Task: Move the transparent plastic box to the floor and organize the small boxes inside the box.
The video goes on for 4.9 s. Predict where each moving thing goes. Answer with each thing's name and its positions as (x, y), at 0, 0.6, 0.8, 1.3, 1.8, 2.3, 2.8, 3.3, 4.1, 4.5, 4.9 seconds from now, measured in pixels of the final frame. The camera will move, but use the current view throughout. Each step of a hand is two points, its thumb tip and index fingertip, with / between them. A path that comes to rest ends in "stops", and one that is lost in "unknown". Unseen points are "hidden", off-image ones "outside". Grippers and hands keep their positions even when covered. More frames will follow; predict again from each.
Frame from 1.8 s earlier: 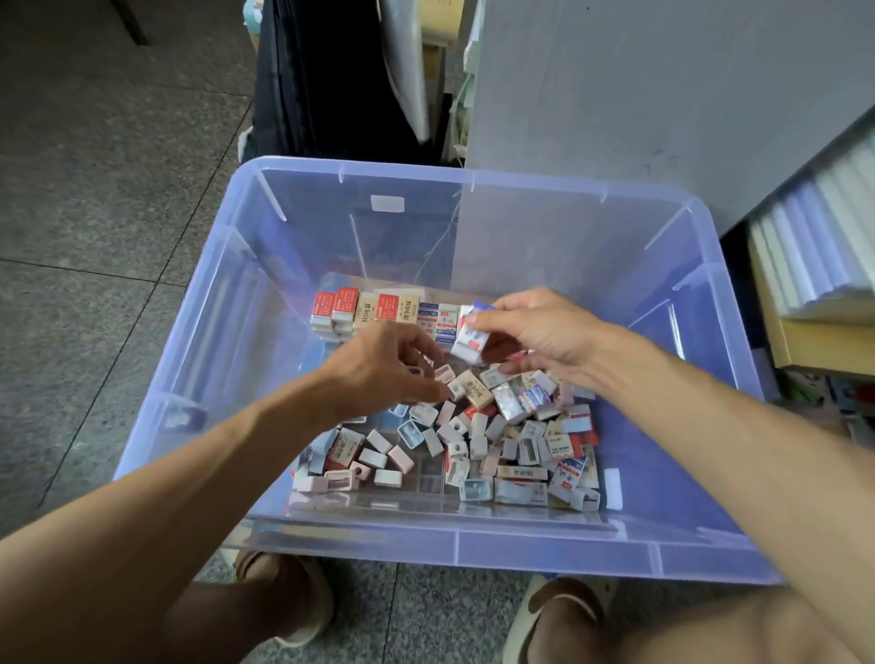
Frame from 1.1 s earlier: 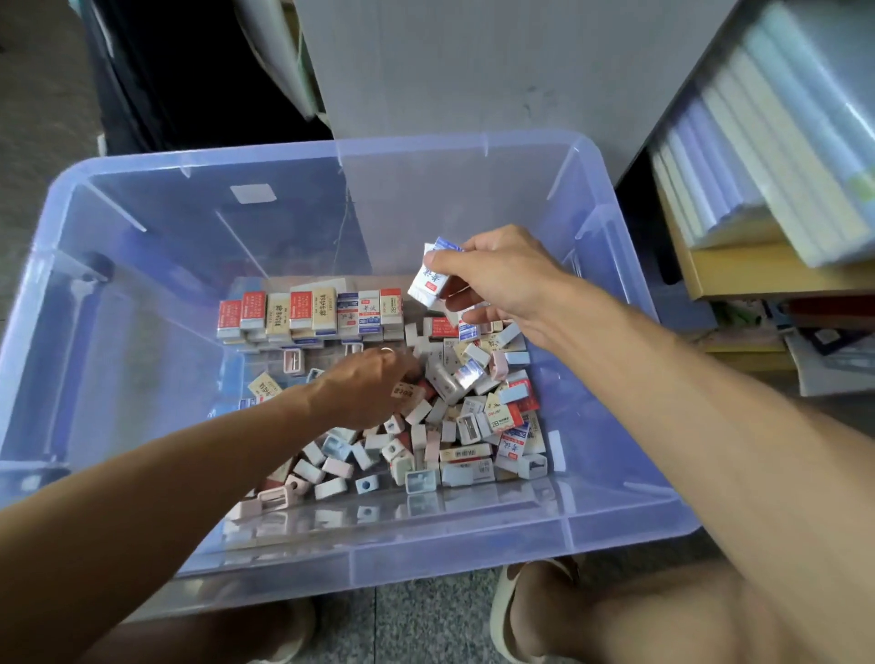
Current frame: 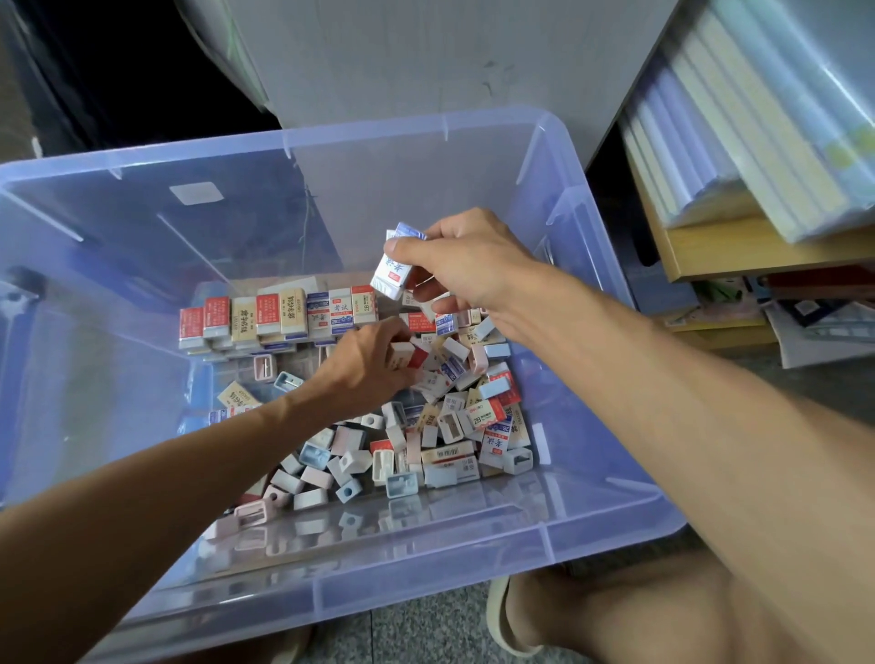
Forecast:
white eraser with blue and red label: (396, 264) (393, 264) (389, 269) (332, 300) (304, 314) (314, 308) stops
eraser in red and cream sleeve: (407, 356) (406, 366) (402, 374) (292, 395) (245, 380) (247, 373) (253, 367) (268, 350) (276, 362) (278, 361) (264, 348)
small white eraser: hidden hidden hidden hidden hidden hidden hidden hidden (355, 297) (349, 299) (335, 294)
left hand: (421, 372)/(413, 347) (413, 389)/(408, 342) (411, 397)/(411, 375) (318, 419)/(306, 403) (284, 398)/(259, 394) (287, 391)/(266, 384) (271, 394)/(260, 389) (287, 369)/(287, 361) (277, 360)/(282, 365) (282, 357)/(284, 362) (278, 383)/(278, 369)
right hand: (387, 242)/(400, 263) (383, 243)/(399, 260) (385, 249)/(396, 266) (342, 287)/(341, 298) (320, 313)/(334, 302) (334, 300)/(342, 295) (347, 304)/(365, 307) (300, 364)/(283, 358) (367, 309)/(370, 317) (365, 288)/(366, 303) (291, 371)/(292, 360)

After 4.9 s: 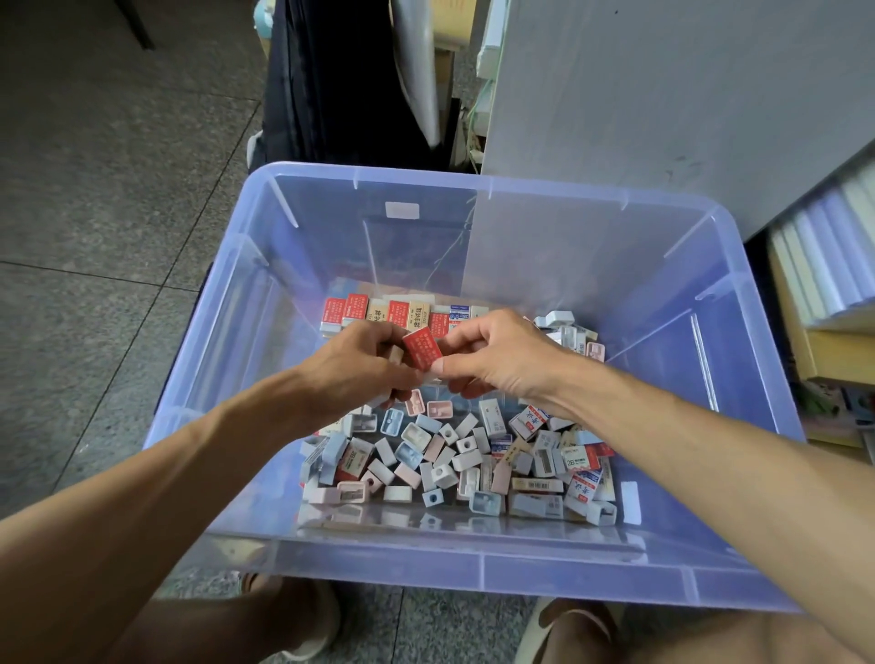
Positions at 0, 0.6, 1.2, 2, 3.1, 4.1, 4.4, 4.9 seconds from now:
eraser in red and cream sleeve: (422, 348) (449, 310) (428, 315) (337, 307) stops
pale blue-white eraser: hidden (429, 330) (411, 320) (363, 368) (373, 311) (355, 306) stops
beige eraser with black lettering: (395, 355) (405, 349) (373, 383) (334, 425) (353, 426) (389, 378) (449, 363) (560, 300)
left hand: (420, 380)/(424, 369) (424, 353)/(433, 312) (435, 348)/(422, 367) (358, 381)/(364, 382) (368, 377)/(368, 391) (385, 393)/(384, 369) (451, 381)/(445, 356) (533, 425)/(524, 413)
right hand: (432, 373)/(433, 363) (446, 334)/(428, 337) (426, 336)/(427, 332) (352, 325)/(352, 325) (373, 304)/(380, 317) (402, 368)/(411, 387) (456, 390)/(465, 394) (557, 317)/(571, 328)

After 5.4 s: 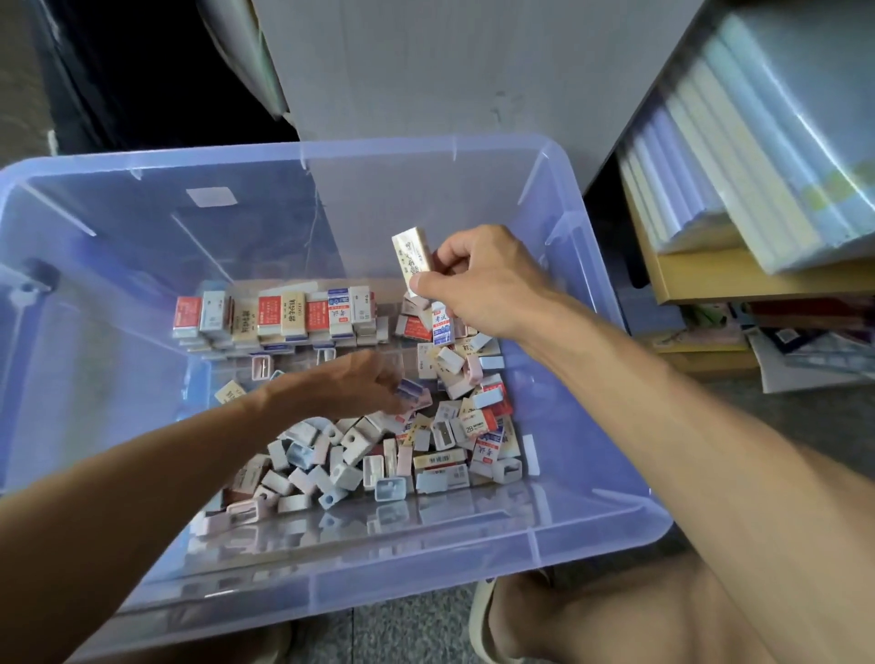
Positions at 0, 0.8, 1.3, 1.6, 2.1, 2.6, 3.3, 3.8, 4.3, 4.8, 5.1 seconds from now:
beige eraser with black lettering: (413, 260) (404, 263) (403, 263) (402, 265) (400, 266) (381, 271) (254, 311) (239, 314) (214, 313) stops
white eraser with small print: hidden hidden hidden hidden hidden hidden (213, 369) (194, 355) (232, 319) (263, 312) (261, 310)
white eraser with blue and red label: (413, 394) (427, 416) (429, 436) (417, 415) (415, 384) (368, 362) (183, 374) (172, 366) (193, 368) (188, 362) (185, 358)
beige eraser with black lettering: hidden hidden hidden hidden hidden hidden (186, 440) (182, 429) (194, 428) (189, 422) (186, 421)
left hand: (406, 402)/(388, 404) (434, 433)/(443, 418) (433, 460)/(439, 455) (419, 439)/(433, 393) (428, 406)/(426, 365) (377, 390)/(387, 353) (208, 388)/(205, 348) (201, 376)/(200, 335) (215, 376)/(201, 343) (216, 375)/(219, 367) (214, 371)/(218, 361)
right hand: (413, 278)/(427, 287) (406, 281)/(422, 288) (406, 280)/(421, 288) (407, 280)/(419, 290) (402, 281)/(417, 290) (395, 281)/(407, 300) (265, 323)/(277, 311) (250, 332)/(258, 319) (251, 317)/(249, 327) (278, 308)/(282, 300) (265, 327)/(278, 319)

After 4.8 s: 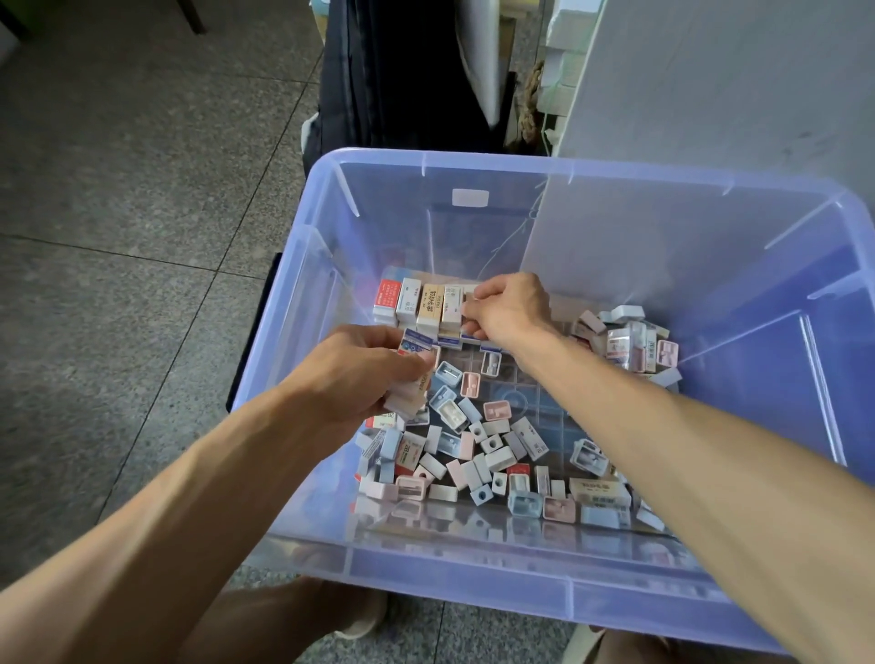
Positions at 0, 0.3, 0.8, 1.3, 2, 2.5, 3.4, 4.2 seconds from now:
white eraser with blue and red label: (417, 344) (418, 340) (450, 356) (482, 315) (472, 313) stops
beige eraser with black lettering: (406, 397) (406, 396) (419, 372) (432, 349) (445, 351) (488, 373) (493, 316) (494, 326)
white eraser with blue and red label: hidden hidden hidden hidden hidden (458, 382) (460, 355) (545, 311)
left hand: (438, 361)/(436, 353) (439, 357)/(439, 348) (479, 418)/(461, 364) (446, 391)/(446, 353) (456, 388)/(455, 349) (493, 430)/(495, 367) (470, 380)/(461, 357) (499, 351)/(501, 302)
right hand: (465, 305)/(472, 299) (450, 321)/(463, 316) (458, 357)/(459, 366) (495, 302)/(494, 312) (479, 324)/(481, 306) (484, 391)/(493, 397) (500, 312)/(505, 316) (550, 310)/(551, 323)

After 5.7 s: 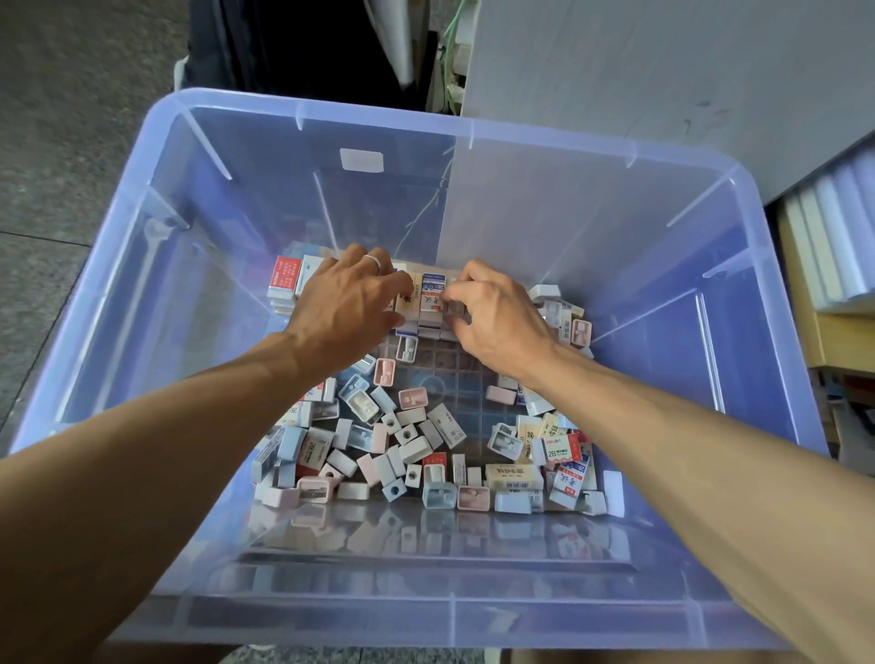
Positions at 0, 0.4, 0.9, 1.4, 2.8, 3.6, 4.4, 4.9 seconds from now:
beige eraser with black lettering: hidden hidden hidden hidden (510, 389) hidden (398, 352) (274, 282)
white eraser with blue and red label: hidden hidden hidden hidden hidden hidden (428, 304) (322, 265)
small white eraser: hidden hidden hidden hidden hidden hidden (454, 307) (411, 293)
bunch of white and beige erasers: hidden hidden hidden hidden (462, 402) (413, 403) (316, 389) (299, 387)
left hand: (403, 314)/(406, 282) (437, 362)/(420, 322) (426, 461)/(443, 411) (424, 457)/(441, 411) (458, 412)/(476, 373) (412, 429)/(412, 402) (340, 423)/(316, 407) (317, 417)/(288, 392)
right hand: (455, 314)/(447, 302) (518, 348)/(511, 332) (529, 400)/(513, 337) (525, 398)/(519, 338) (517, 443)/(494, 386) (536, 436)/(500, 405) (415, 342)/(413, 311) (284, 265)/(315, 275)

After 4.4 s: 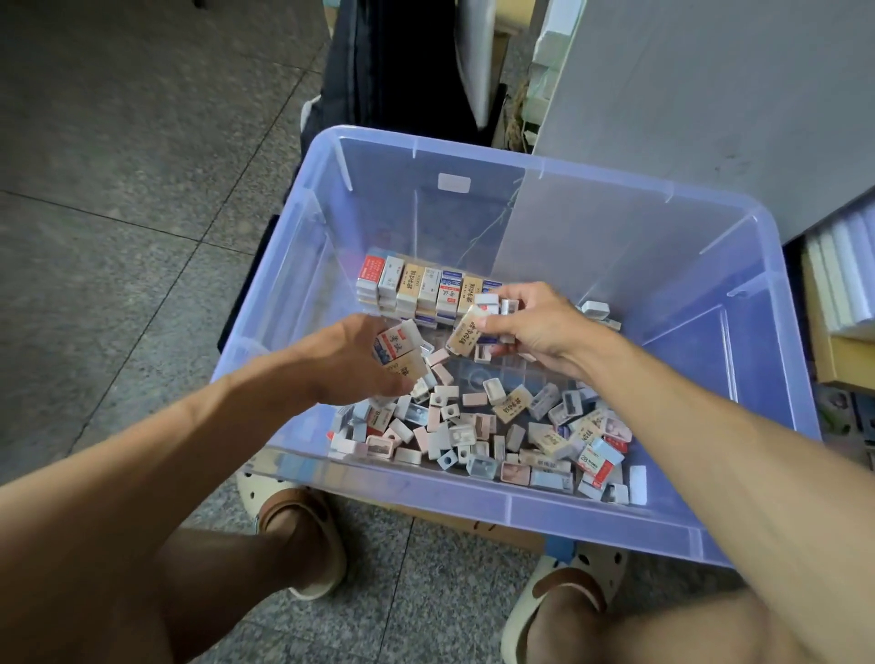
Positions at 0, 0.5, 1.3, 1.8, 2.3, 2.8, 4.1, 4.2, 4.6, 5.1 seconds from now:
beige eraser with black lettering: (468, 330) (376, 272) (365, 269) stops
white eraser with blue and red label: (487, 303) (402, 265) (389, 270) stops
small white eraser: (509, 307) (473, 292) (421, 271) (420, 274) (423, 281) (425, 287) (408, 276) stops
bunch of white and beige erasers: (401, 352) (385, 352) (388, 348) (389, 346) (375, 338) (376, 333) (378, 329) (378, 329) (386, 317) (380, 304)
plain white eraser: hidden hidden hidden hidden hidden hidden hidden hidden (410, 350) (449, 305)
left hand: (416, 382)/(400, 365) (397, 377)/(375, 355) (404, 368)/(381, 344) (402, 370)/(380, 344) (402, 361)/(378, 355) (404, 358)/(385, 351) (404, 353)/(390, 349) (406, 352)/(392, 348) (412, 341)/(417, 336) (391, 319)/(400, 328)
right hand: (474, 332)/(474, 308) (374, 261)/(395, 273) (393, 275)/(398, 274) (397, 276)/(398, 288) (365, 289)/(394, 274) (429, 270)/(423, 271) (401, 286)/(413, 260) (401, 289)/(414, 266) (410, 320)/(404, 328) (446, 313)/(448, 302)

